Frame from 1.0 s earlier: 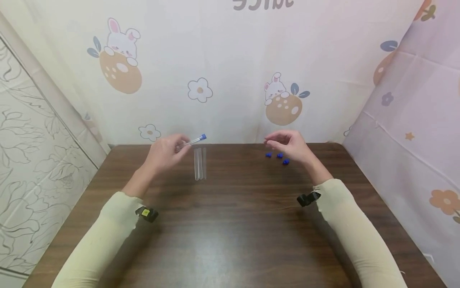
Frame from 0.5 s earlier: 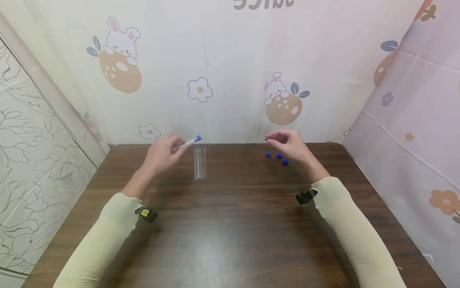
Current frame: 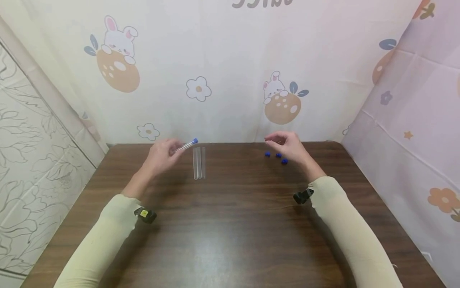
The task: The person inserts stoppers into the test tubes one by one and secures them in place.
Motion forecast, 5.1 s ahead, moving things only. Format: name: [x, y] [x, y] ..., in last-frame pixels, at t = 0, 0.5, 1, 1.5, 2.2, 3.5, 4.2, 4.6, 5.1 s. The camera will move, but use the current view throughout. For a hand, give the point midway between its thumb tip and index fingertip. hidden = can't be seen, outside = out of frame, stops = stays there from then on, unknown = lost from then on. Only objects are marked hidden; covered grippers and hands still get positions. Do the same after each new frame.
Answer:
clear test tube with blue stopper: [180, 150] [178, 153] [176, 155] [175, 159] [174, 163] [172, 168] stops
left hand: [189, 148] [186, 151] [184, 154] [183, 157] [183, 162] [180, 167] stops
right hand: [274, 141] [274, 142] [273, 143] [273, 146] [274, 152] [275, 154] stops

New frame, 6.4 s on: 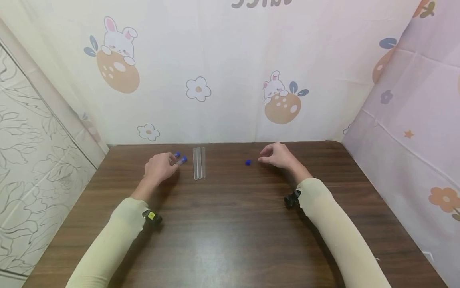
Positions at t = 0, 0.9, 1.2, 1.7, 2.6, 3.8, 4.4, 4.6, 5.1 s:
left hand: [182, 162] [181, 164] [180, 164] [186, 160] [197, 161] [199, 163] [199, 163] [198, 163] [194, 157]
right hand: [267, 158] [270, 151] [281, 147] [286, 149] [287, 152] [287, 154] [287, 154] [286, 154] [287, 149]

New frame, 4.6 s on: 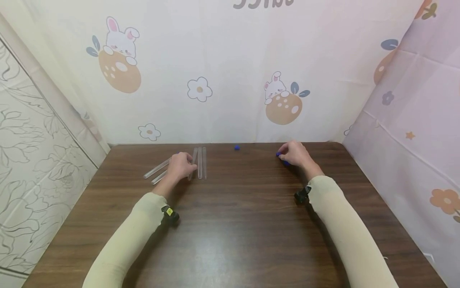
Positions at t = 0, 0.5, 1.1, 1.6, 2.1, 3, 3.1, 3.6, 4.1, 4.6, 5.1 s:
clear test tube: [193, 164] [189, 159] [183, 151] [180, 148] [179, 148] [183, 148] [183, 148] [185, 149] [191, 149] [197, 149] [203, 151]
small blue stopper: [278, 154] [278, 149] [281, 142] [279, 141] [278, 142] [274, 143] [274, 143] [271, 143] [268, 144] [263, 146] [259, 147]
left hand: [199, 163] [195, 157] [190, 150] [188, 148] [186, 148] [187, 149] [187, 149] [189, 149] [194, 150] [200, 151] [207, 152]
right hand: [287, 155] [288, 150] [289, 143] [289, 143] [287, 143] [284, 143] [284, 144] [280, 145] [277, 145] [272, 147] [267, 148]

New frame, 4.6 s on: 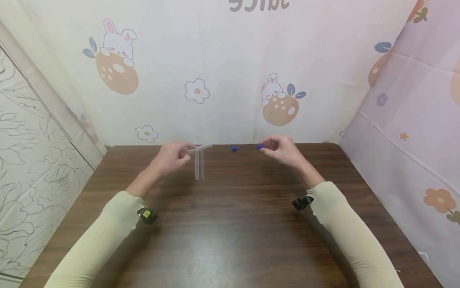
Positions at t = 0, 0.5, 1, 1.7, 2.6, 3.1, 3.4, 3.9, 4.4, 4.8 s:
clear test tube: [194, 150] [200, 152] [206, 154] [213, 155] [217, 156] stops
small blue stopper: [260, 146] [256, 148] [248, 151] [240, 153] stops
left hand: [198, 152] [204, 153] [209, 155] [216, 157] [220, 158] [222, 157] stops
right hand: [269, 148] [264, 149] [257, 152] [249, 154] [245, 155] stops

